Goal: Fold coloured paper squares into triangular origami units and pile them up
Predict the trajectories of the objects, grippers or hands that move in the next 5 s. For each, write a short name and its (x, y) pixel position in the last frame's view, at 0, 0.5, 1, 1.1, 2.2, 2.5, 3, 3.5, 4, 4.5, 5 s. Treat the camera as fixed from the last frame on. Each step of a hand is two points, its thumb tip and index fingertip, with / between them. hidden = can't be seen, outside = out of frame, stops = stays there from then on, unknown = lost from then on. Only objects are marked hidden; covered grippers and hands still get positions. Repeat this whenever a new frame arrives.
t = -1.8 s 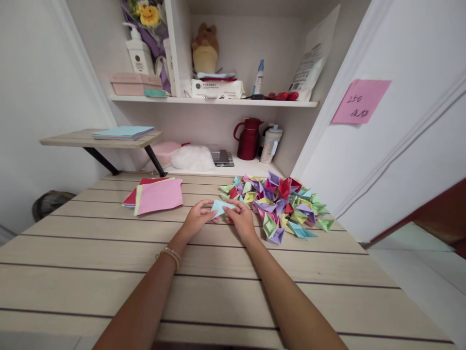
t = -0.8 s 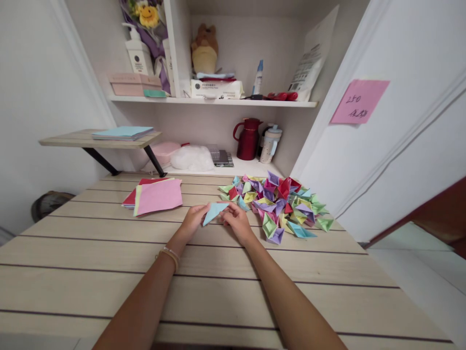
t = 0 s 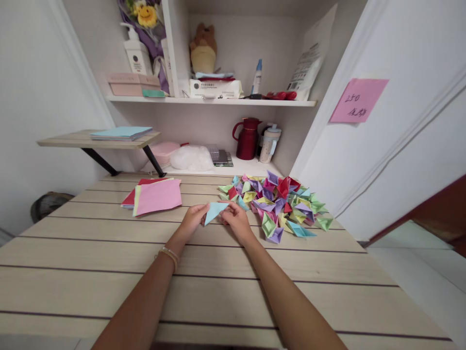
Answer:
left hand: (212, 205)/(212, 216) (212, 206)/(214, 215) (216, 210)/(212, 209) (218, 213)/(212, 206) (212, 216)/(213, 204) (213, 218)/(216, 207) (215, 218)/(219, 208) (213, 214)/(216, 205) (213, 206)/(211, 207) (210, 204)/(211, 203) (216, 213)/(215, 202)
right hand: (221, 213)/(219, 203) (219, 212)/(219, 209) (221, 214)/(223, 214) (223, 212)/(225, 213) (219, 219)/(215, 214) (218, 219)/(215, 212) (224, 214)/(220, 219) (221, 216)/(214, 210) (221, 209)/(220, 207) (221, 208)/(218, 204) (220, 211)/(220, 202)

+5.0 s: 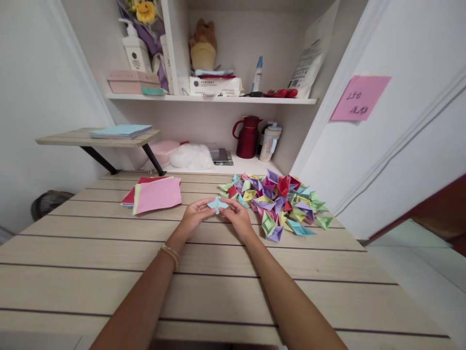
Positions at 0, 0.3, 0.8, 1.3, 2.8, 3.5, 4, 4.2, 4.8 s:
left hand: (216, 211)/(215, 201) (214, 208)/(214, 201) (212, 204)/(210, 205) (216, 208)/(213, 208) (221, 215)/(218, 206) (218, 213)/(215, 203) (218, 212)/(217, 211) (220, 212)/(221, 213) (220, 212)/(222, 209)

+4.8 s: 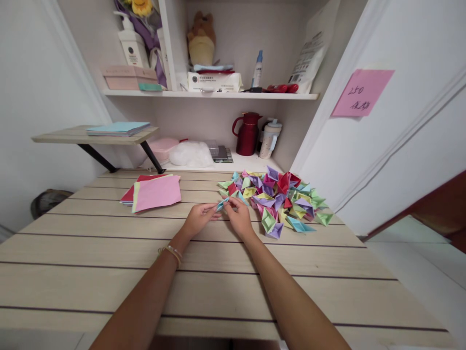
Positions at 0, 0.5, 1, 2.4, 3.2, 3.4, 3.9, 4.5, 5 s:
left hand: (219, 210)/(221, 206) (216, 210)/(215, 198) (219, 213)/(218, 202) (216, 208)/(215, 204) (217, 207)/(216, 203) (216, 206)/(213, 197) (217, 208)/(215, 204) stops
right hand: (225, 203)/(222, 198) (222, 212)/(214, 202) (222, 206)/(221, 201) (221, 208)/(217, 206) (219, 211)/(216, 210) (224, 204)/(221, 204) (219, 209)/(215, 203) (220, 206)/(219, 203) (213, 214)/(214, 217)

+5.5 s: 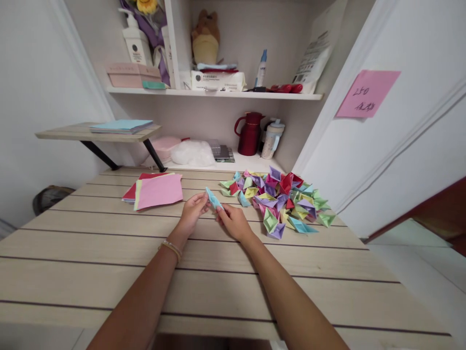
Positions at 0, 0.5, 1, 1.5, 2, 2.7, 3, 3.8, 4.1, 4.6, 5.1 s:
light blue folded paper: (213, 199) (248, 187) stops
pink paper square: (160, 191) (160, 191) (162, 190) (165, 188) (219, 197) (219, 195) (210, 196) (214, 194) (214, 192) stops
left hand: (210, 198)/(209, 197) (183, 196)/(175, 191) (183, 201)/(177, 191) (183, 194)/(186, 193) (212, 204)/(208, 194) (205, 198)/(200, 198) (203, 197)/(198, 195) (215, 207)/(210, 200) (214, 205)/(201, 187) (210, 200)/(209, 203) (200, 193)/(202, 195)
right hand: (218, 208)/(216, 216) (234, 197)/(229, 199) (227, 202)/(222, 203) (222, 206)/(222, 200) (222, 207)/(220, 203) (230, 199)/(231, 196) (223, 206)/(219, 195) (222, 203)/(226, 203) (221, 205)/(223, 201) (216, 210)/(218, 208) (219, 207)/(218, 208)

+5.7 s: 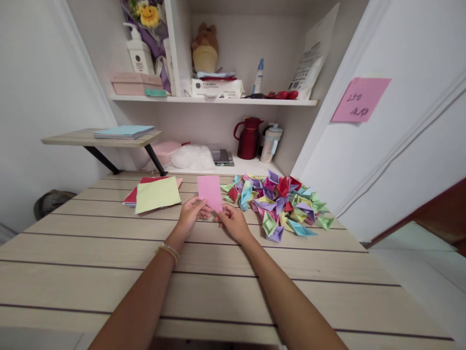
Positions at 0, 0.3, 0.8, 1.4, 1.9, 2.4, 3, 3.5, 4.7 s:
pink paper square: (210, 193) (205, 200) (217, 199) (215, 198) (219, 199) (218, 197) (216, 201) (218, 200) (213, 199)
left hand: (208, 201)/(206, 202) (204, 203)/(204, 198) (215, 212)/(214, 202) (212, 207)/(208, 196) (214, 207)/(213, 203) (213, 206)/(213, 207) (214, 206)/(214, 207) (214, 208)/(209, 203) (209, 203)/(206, 199)
right hand: (216, 212)/(215, 211) (217, 212)/(223, 197) (217, 211)/(215, 207) (219, 209)/(221, 204) (221, 207)/(222, 206) (223, 206)/(225, 207) (219, 210)/(222, 211) (224, 206)/(231, 211) (222, 205)/(220, 206)

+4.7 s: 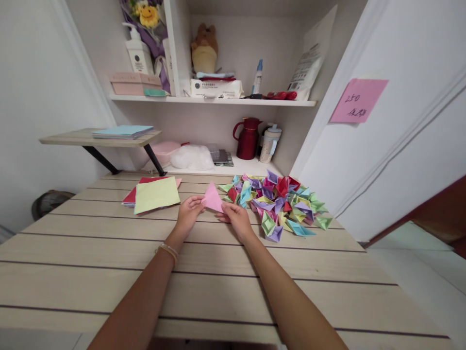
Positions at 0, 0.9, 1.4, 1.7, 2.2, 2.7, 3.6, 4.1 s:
pink paper square: (212, 199) (214, 204) (214, 202) (219, 209) (217, 217) (209, 214) stops
left hand: (208, 203)/(205, 200) (210, 205)/(208, 198) (210, 205)/(208, 197) (214, 206)/(214, 204) (215, 209)/(215, 201) (209, 205)/(208, 202) stops
right hand: (221, 205)/(220, 206) (219, 208)/(217, 209) (220, 208)/(221, 205) (221, 211)/(222, 204) (226, 213)/(220, 208) (215, 218)/(213, 208) (208, 225)/(210, 211) (216, 211)/(212, 213)

